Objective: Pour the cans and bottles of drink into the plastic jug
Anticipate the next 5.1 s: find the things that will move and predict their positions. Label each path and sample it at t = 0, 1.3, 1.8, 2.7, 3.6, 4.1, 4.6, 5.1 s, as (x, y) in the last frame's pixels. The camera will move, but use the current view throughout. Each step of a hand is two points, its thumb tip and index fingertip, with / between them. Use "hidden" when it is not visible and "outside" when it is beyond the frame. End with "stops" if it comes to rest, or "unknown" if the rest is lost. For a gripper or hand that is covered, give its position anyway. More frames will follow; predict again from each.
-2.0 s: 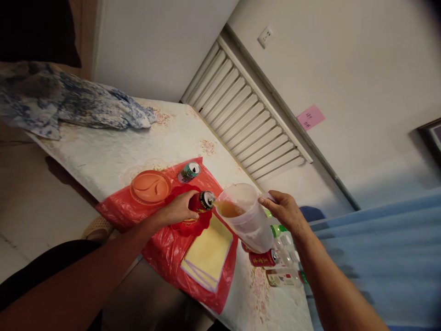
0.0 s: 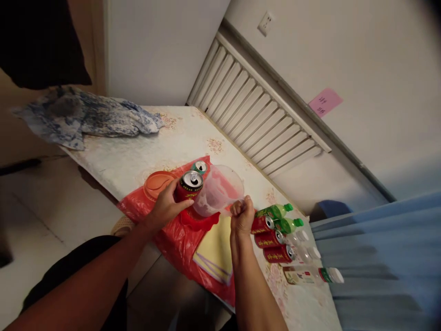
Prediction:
red drink can with dark rim: (188, 187) (249, 296) (277, 288) (287, 270) (287, 263) stops
left hand: (193, 198)/(187, 177) (248, 322)/(247, 272) (225, 271)/(222, 255) (213, 254)/(213, 244) stops
right hand: (247, 194)/(245, 208) (248, 326)/(252, 282) (277, 292)/(281, 277) (282, 271)/(290, 269) (281, 267)/(289, 267) stops

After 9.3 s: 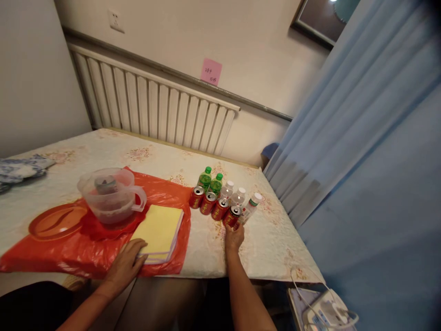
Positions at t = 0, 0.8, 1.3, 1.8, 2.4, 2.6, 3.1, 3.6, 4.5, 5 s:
left hand: (146, 253)/(147, 245) (146, 253)/(147, 245) (146, 253)/(147, 245) (145, 254)/(148, 247) (140, 262)/(149, 250) (139, 263)/(149, 251) (139, 268)/(149, 251) stops
right hand: (229, 224)/(235, 221) (229, 224)/(235, 221) (229, 223)/(235, 221) (226, 234)/(227, 235) (160, 234)/(157, 225) (149, 239)/(148, 226) (149, 240)/(150, 228) stops

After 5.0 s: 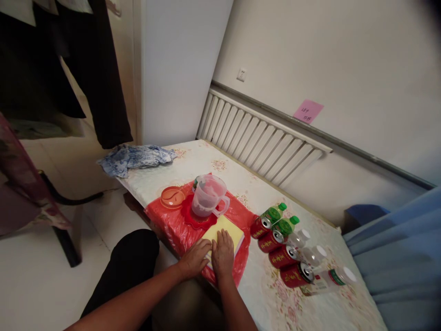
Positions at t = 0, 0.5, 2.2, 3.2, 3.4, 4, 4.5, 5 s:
green and white drink can: (198, 183) (198, 183) (196, 181) (181, 219) (184, 231) (192, 247) (197, 242) (199, 242)
left hand: (206, 261)/(215, 252) (200, 256)/(207, 252) (203, 185)/(198, 180) (184, 217)/(181, 207) (186, 228)/(185, 217) (191, 244)/(197, 231) (196, 242)/(201, 233) (198, 246)/(204, 231)

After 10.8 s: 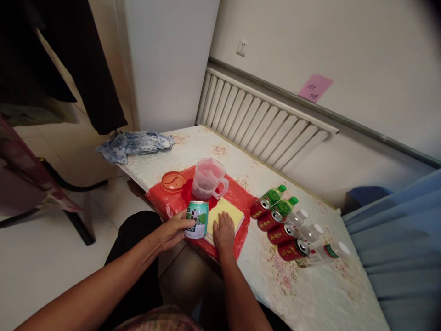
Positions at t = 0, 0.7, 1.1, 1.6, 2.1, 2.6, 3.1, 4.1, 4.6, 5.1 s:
green and white drink can: (196, 220) (198, 218) (198, 217) (199, 216) (200, 212) (199, 210) (197, 210) (213, 216) (221, 216) (212, 217)
left hand: (197, 223)/(204, 213) (196, 222)/(203, 212) (194, 216)/(202, 209) (195, 223)/(203, 209) (200, 225)/(204, 206) (202, 223)/(201, 201) (199, 223)/(201, 203) (210, 223)/(221, 208) (212, 222)/(229, 214) (202, 224)/(221, 216)

